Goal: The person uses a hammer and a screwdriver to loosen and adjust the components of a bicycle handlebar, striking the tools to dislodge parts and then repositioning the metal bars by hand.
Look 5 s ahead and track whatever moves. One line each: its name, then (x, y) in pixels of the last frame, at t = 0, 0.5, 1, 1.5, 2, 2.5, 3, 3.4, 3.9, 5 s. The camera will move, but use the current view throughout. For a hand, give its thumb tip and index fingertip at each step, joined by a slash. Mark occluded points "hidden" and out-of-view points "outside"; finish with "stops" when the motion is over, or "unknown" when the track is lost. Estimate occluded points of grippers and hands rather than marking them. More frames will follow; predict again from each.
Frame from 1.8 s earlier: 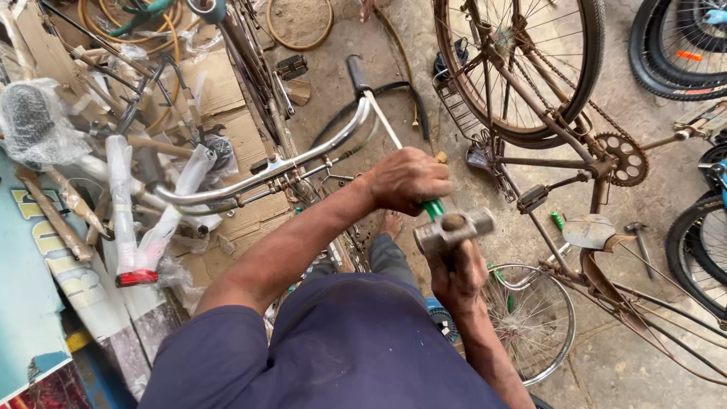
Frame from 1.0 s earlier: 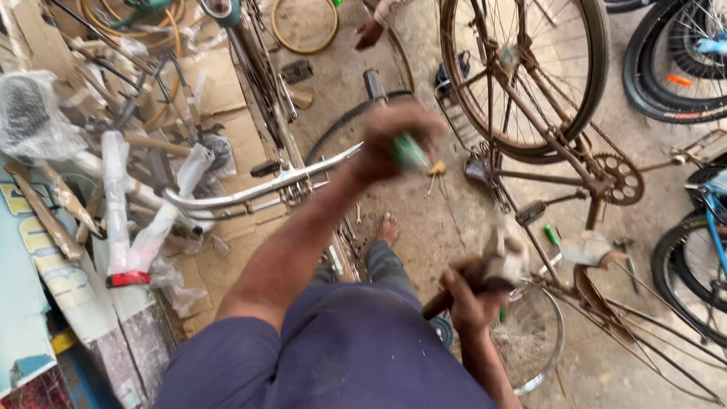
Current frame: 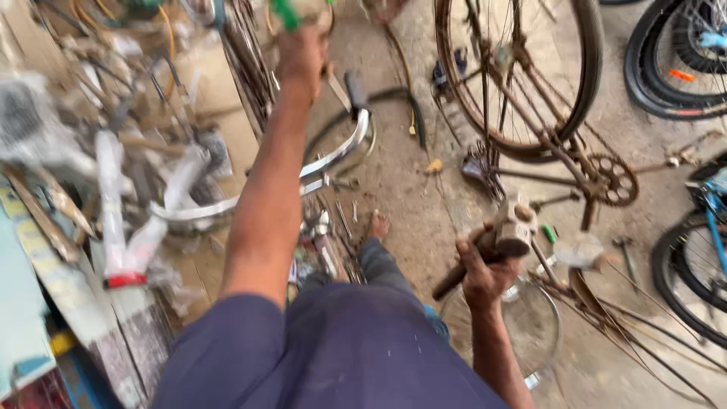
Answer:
hammer with wooden handle: (495, 243) (408, 196) (359, 180) (369, 178) (408, 177) (476, 210) (399, 112) (417, 116) hidden (474, 290)
green-handled screwdriver: (312, 51) (274, 75) (278, 79) (298, 78) (401, 166) (445, 292) (342, 161) (343, 159) (408, 203) (427, 161)
bicycle with chrome handlebar: (278, 185) (278, 185) (265, 168) (257, 143) (233, 155) stops
left hand: (330, 39)/(326, 39) (265, 44)/(265, 47) (246, 17)/(244, 31) (272, 26)/(280, 41) (461, 209)/(450, 210) (452, 313)/(467, 302) (355, 163)/(344, 144) (354, 161)/(347, 149) (472, 251)/(464, 241) (490, 202)/(480, 198)
right hand: (463, 246)/(489, 227) (393, 203)/(396, 185) (349, 168)/(354, 163) (350, 174)/(359, 163) (413, 204)/(413, 199) (455, 209)/(462, 212) (381, 137)/(391, 118) (392, 129)/(403, 96) (476, 242)/(475, 242) (450, 246)/(472, 227)

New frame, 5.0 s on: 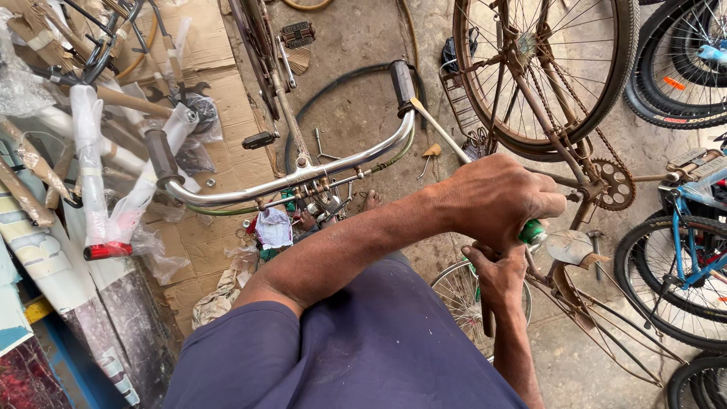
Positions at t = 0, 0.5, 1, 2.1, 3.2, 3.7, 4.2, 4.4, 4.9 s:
hammer with wooden handle: (486, 298) (505, 292) (568, 261) (586, 308) (533, 313) (544, 292) (526, 320) (501, 320) (489, 265)
green-handled screwdriver: (475, 168) (481, 166) (483, 178) (442, 177) (487, 185) (484, 190) (492, 174) (485, 180) (490, 177)
left hand: (538, 225)/(529, 219) (546, 211)/(530, 206) (544, 243)/(541, 228) (491, 231)/(465, 220) (537, 236)/(515, 227) (512, 242)/(502, 230) (518, 234)/(505, 225) (513, 236)/(501, 227) (501, 238)/(504, 229)
right hand: (468, 250)/(493, 233) (491, 251)/(520, 224) (536, 261)/(612, 242) (553, 299)/(604, 298) (534, 304)/(588, 311) (531, 296)/(539, 293) (504, 310)/(531, 321) (480, 302)/(483, 284) (467, 278)/(474, 279)

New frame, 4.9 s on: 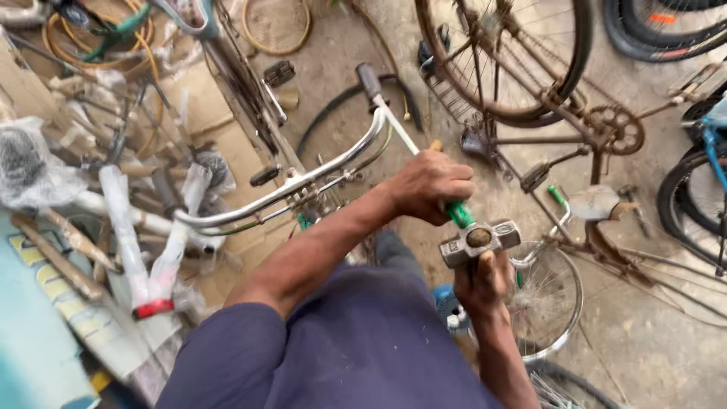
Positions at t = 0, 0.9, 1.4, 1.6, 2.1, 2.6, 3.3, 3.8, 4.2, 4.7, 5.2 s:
hammer with wooden handle: (479, 245) (436, 238) (466, 223) (545, 289) (485, 260) (483, 246) (385, 179) (391, 175) (412, 160) (480, 198) (461, 236)
green-handled screwdriver: (426, 167) (408, 168) (394, 164) (394, 175) (372, 119) (318, 99) (327, 177) (262, 111) (392, 183) (415, 190) (413, 167)
bicycle with chrome handlebar: (295, 184) (295, 184) (295, 184) (295, 184) (295, 184) (295, 184) (277, 233) (286, 232) (277, 219) stops
left hand: (460, 216)/(456, 207) (453, 211)/(435, 204) (428, 211)/(425, 205) (420, 204)/(414, 199) (402, 111)/(388, 116) (348, 81)/(335, 89) (345, 154)/(344, 154) (222, 73)/(225, 86) (447, 228)/(440, 207) (480, 236)/(472, 221) (474, 189)/(465, 190)
right hand: (464, 265)/(471, 263) (429, 253)/(431, 245) (440, 242)/(482, 215) (492, 261)/(511, 260) (446, 258)/(513, 233) (450, 245)/(514, 212) (374, 167)/(393, 135) (378, 174)/(389, 149) (398, 185)/(404, 167) (470, 201)/(470, 192) (455, 207)/(473, 193)

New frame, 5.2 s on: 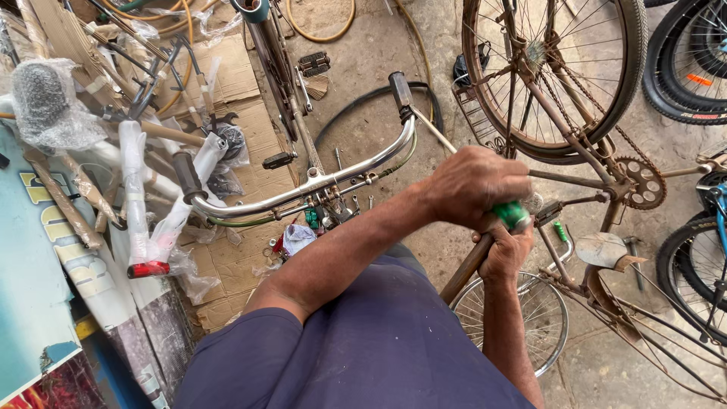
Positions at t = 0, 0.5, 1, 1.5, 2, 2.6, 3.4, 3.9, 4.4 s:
hammer with wooden handle: (486, 244) (573, 239) (549, 246) (552, 275) (473, 204) (399, 178) (218, 133) (332, 165) (328, 164)
green-handled screwdriver: (466, 162) (470, 214) (465, 187) (450, 191) (429, 204) (352, 145) (376, 219) (533, 148) (407, 140)
bicycle with chrome handlebar: (317, 182) (317, 182) (317, 182) (317, 182) (317, 182) (317, 182) (317, 182) (336, 179) (310, 171)
left hand: (524, 200)/(515, 199) (502, 260)/(501, 252) (497, 238)/(520, 230) (477, 230)/(474, 231) (450, 193)/(482, 163) (387, 165)/(397, 117) (199, 100)/(156, 57) (362, 159)/(355, 124) (349, 165)/(357, 115)
right hand: (488, 215)/(509, 205) (552, 228)/(593, 204) (531, 242)/(564, 217) (528, 274)/(595, 243) (457, 215)/(521, 169) (415, 204)/(425, 162) (430, 259)/(416, 253) (503, 208)/(484, 184) (436, 155)/(429, 156)

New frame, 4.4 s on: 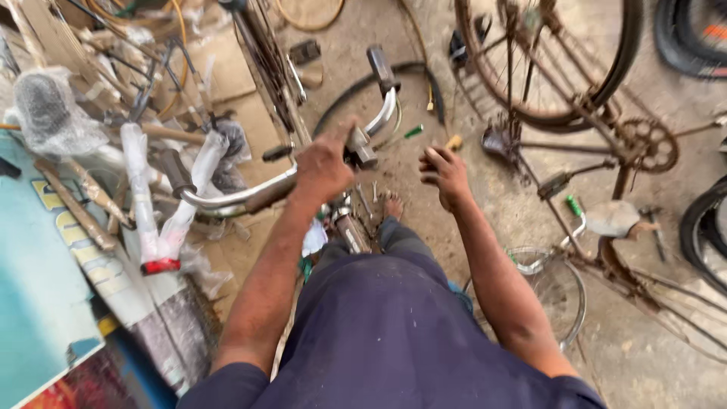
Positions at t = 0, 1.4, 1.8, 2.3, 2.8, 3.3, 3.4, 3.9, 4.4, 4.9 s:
hammer with wooden handle: (324, 165) hidden hidden (296, 180) (319, 175) (334, 172) (335, 170) (335, 175) (341, 172) (341, 174)
green-handled screwdriver: (403, 137) (403, 137) (456, 108) (515, 43) (445, 128) (431, 110) (433, 103) (441, 98) (429, 71) (413, 79)
bicycle with chrome handlebar: (307, 173) hidden hidden (292, 192) (322, 179) (342, 174) (344, 173) (343, 179) (350, 176) (350, 176)
right hand: (433, 151)/(426, 152) (444, 177)/(455, 173) (431, 185)/(429, 187) (473, 134)/(454, 130) (432, 195)/(433, 194) (445, 213)/(448, 198) (445, 214)/(447, 200) (452, 191)/(456, 176) (476, 131)/(473, 139) (373, 30)/(361, 30)

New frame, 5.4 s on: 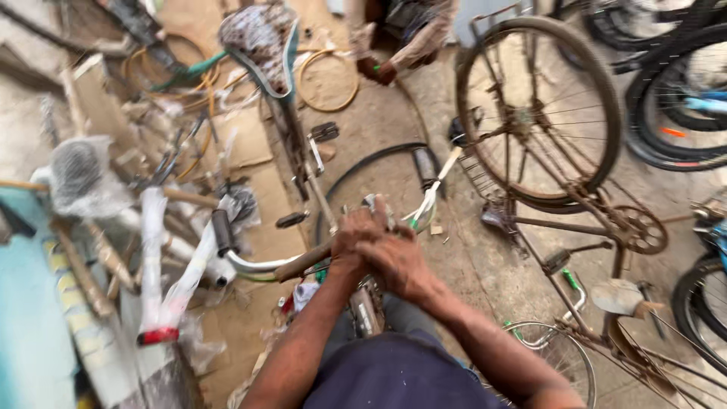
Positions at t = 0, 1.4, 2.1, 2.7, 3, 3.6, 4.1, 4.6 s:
hammer with wooden handle: (332, 244) (331, 244) (332, 245) (319, 254) (321, 253) (359, 229) (348, 241) (351, 243)
green-handled screwdriver: (429, 199) (422, 148) (436, 199) (436, 177) (466, 216) (554, 333) (563, 281) (519, 274)
bicycle with chrome handlebar: (346, 248) (346, 240) (345, 246) (334, 252) (334, 253) (379, 228) (361, 241) (364, 243)
left hand: (377, 221)/(375, 194) (383, 224)/(368, 189) (376, 226)/(371, 190) (369, 239)/(354, 202) (361, 237)/(358, 204) (415, 247)/(405, 186) (411, 243)/(394, 196) (417, 245)/(394, 196)
right hand: (367, 260)/(361, 246) (383, 88)/(385, 83) (421, 254)/(425, 236) (443, 150)/(441, 153) (357, 152)/(342, 129) (534, 323)/(552, 304) (569, 323)/(583, 314) (523, 314)/(530, 306)

